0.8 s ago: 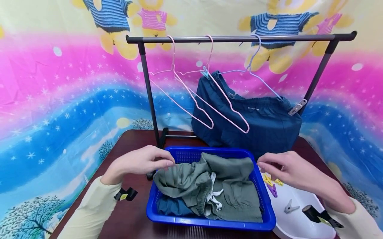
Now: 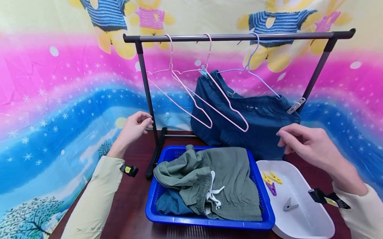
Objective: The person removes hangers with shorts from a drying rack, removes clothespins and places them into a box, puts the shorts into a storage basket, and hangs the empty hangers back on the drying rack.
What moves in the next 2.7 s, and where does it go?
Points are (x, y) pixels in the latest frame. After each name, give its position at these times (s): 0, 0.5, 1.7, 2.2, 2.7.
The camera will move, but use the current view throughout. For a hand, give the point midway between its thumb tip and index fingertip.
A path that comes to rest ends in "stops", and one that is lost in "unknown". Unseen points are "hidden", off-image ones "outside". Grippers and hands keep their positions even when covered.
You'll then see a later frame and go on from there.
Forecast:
left hand: (152, 118) (148, 108) (152, 107) stops
right hand: (282, 138) (300, 115) (287, 120) (286, 122) (289, 118)

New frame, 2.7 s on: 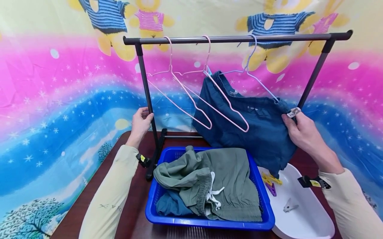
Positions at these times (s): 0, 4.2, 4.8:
dark blue shorts with white logo: (247, 127) (207, 143) (201, 147)
light blue wire hanger: (246, 75) (208, 115) (197, 123)
gray clothespin: (293, 113) (282, 136) (264, 138)
turquoise clothespin: (208, 72) (137, 122) (134, 136)
left hand: (153, 111) (128, 122) (135, 138)
right hand: (288, 119) (276, 126) (258, 133)

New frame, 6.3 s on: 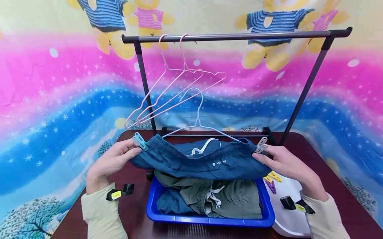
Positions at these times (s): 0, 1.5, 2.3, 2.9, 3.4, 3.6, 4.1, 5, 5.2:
light blue wire hanger: (197, 127) (205, 129) (203, 126) (203, 129) stops
gray clothespin: (261, 145) (267, 152) (269, 149) (270, 148) (274, 158) (277, 159) (284, 181) (283, 211) (283, 212)
left hand: (139, 154) (145, 151) stops
right hand: (261, 160) (272, 150) (276, 150) (276, 149) (278, 158) (282, 159) (286, 182) (284, 208) (284, 208)

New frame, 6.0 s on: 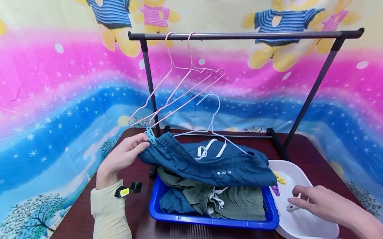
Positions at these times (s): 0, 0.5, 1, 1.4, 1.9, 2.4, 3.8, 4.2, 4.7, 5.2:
dark blue shorts with white logo: (208, 165) (208, 165) (208, 165) (208, 165) (206, 161) (215, 161) (218, 160) (218, 160) (221, 158) (211, 163)
light blue wire hanger: (211, 132) (213, 132) (213, 133) (213, 132) (215, 133) (219, 136) (224, 140) (224, 139) (223, 139) (221, 138)
turquoise clothespin: (150, 136) (152, 137) (152, 136) (153, 136) (153, 136) (156, 137) (157, 139) (155, 139) (156, 138) (173, 151)
right hand: (292, 202) (289, 189) (260, 176) (230, 172) (192, 167) (168, 148) (155, 146) (157, 147) (159, 147) (176, 161)

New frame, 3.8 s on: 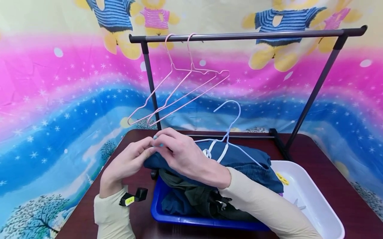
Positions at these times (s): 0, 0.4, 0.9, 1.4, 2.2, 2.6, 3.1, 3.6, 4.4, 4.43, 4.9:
dark blue shorts with white logo: (220, 161) (220, 161) (223, 159) (213, 164) (211, 168) stops
turquoise clothespin: (158, 141) (156, 140) (157, 140) (172, 152) (222, 153) (240, 156) (264, 157) (291, 174) (293, 203) (294, 203) (295, 215)
right hand: (156, 148) (158, 148) (160, 149) (177, 163) (230, 164) (249, 168) (272, 168) (294, 178) (292, 198) (292, 199) (291, 210)

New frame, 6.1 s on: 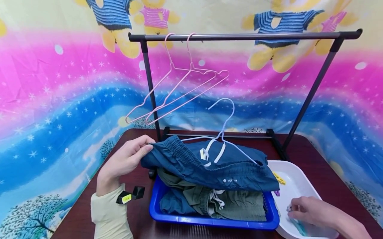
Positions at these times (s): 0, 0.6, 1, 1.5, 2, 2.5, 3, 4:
light blue wire hanger: (221, 138) (220, 137) (220, 136) (217, 132) (220, 133) (222, 131) (213, 140) (197, 149)
left hand: (155, 149) (154, 148) (154, 148) (152, 146) (154, 146) (158, 148) (174, 155) (178, 155)
right hand: (291, 217) (299, 196) (296, 182) (286, 167) (271, 166) (270, 162) (266, 165) (267, 169)

